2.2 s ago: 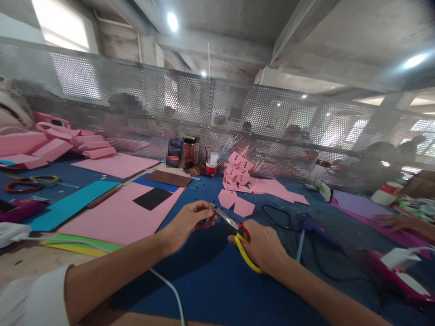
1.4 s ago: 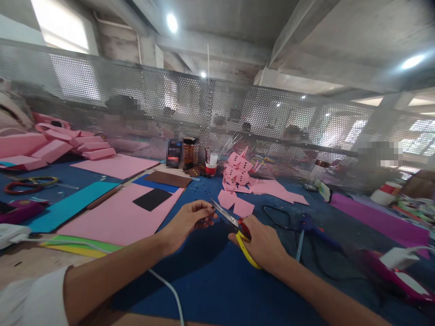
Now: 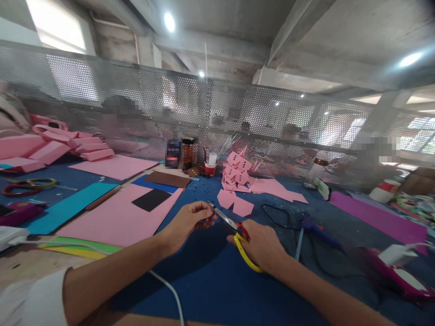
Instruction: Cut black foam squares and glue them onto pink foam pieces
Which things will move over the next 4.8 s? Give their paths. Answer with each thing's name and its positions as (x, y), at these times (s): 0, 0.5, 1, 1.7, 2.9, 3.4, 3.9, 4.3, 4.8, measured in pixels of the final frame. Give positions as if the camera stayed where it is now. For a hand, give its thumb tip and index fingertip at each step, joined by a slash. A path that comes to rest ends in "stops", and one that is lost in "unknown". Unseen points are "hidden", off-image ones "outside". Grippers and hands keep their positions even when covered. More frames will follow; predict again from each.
right hand: (230, 237)/(245, 236) (231, 235)/(246, 236) (230, 235)/(244, 228) (230, 237)/(245, 234) (231, 236)/(246, 235) (232, 235)/(247, 237) (231, 235)/(244, 227) (231, 237)/(245, 233) (230, 238)/(246, 235)

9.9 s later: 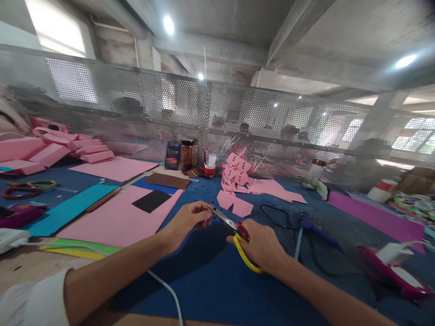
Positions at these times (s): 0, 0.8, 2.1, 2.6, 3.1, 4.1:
right hand: (230, 238)/(245, 237) (231, 239)/(245, 237) (230, 238)/(245, 238) (231, 236)/(245, 235) (230, 236)/(243, 227) (230, 238)/(246, 236)

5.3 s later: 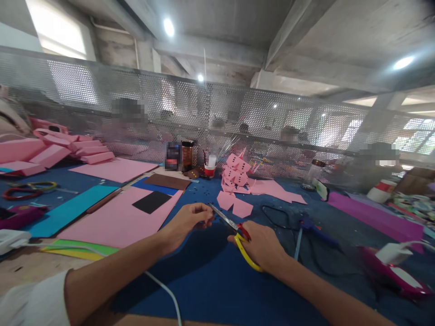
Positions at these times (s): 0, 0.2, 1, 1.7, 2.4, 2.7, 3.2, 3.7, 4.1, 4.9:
scissors with red and yellow handles: (239, 232) (239, 230) (237, 233) (237, 233) (241, 228) (242, 227) (246, 223) (236, 228) (238, 230) (293, 191)
left hand: (213, 214)/(211, 217) (213, 214)/(212, 218) (212, 215)/(214, 217) (214, 215)/(212, 219) (213, 212)/(213, 214) (209, 210)/(206, 213) (194, 191)/(197, 191) (200, 203)/(202, 203) stops
right hand: (231, 237)/(246, 238) (231, 237)/(244, 233) (229, 240)/(244, 237) (229, 240)/(244, 239) (232, 234)/(247, 235) (235, 230)/(249, 234) (239, 227)/(252, 228) (232, 240)/(245, 233) (239, 238)/(246, 226) (291, 191)/(292, 188)

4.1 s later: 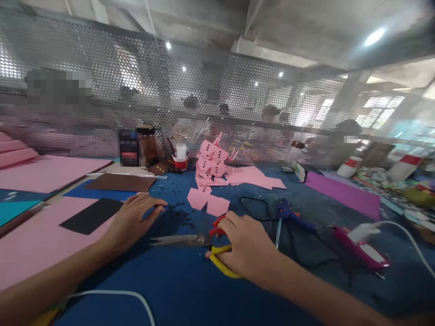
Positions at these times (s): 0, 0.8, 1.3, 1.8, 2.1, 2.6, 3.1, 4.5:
scissors with red and yellow handles: (207, 243) (273, 179) (256, 178) (259, 181) stops
notched pink foam piece: (208, 201) (208, 201) (208, 201) (208, 200) (202, 200) (185, 227) (188, 253) (196, 262)
left hand: (164, 209)/(166, 206) (164, 209)/(166, 206) (163, 209)/(166, 207) (163, 209)/(166, 207) (161, 204)/(165, 198) (161, 213)/(172, 213) (168, 222)/(172, 230) (185, 231)/(188, 235)
right hand: (209, 251)/(219, 233) (271, 179)/(272, 175) (257, 176)/(257, 173) (217, 200)/(218, 202) (215, 201)/(215, 202) (207, 227)/(207, 224) (204, 223)/(201, 219) (191, 227)/(190, 227)

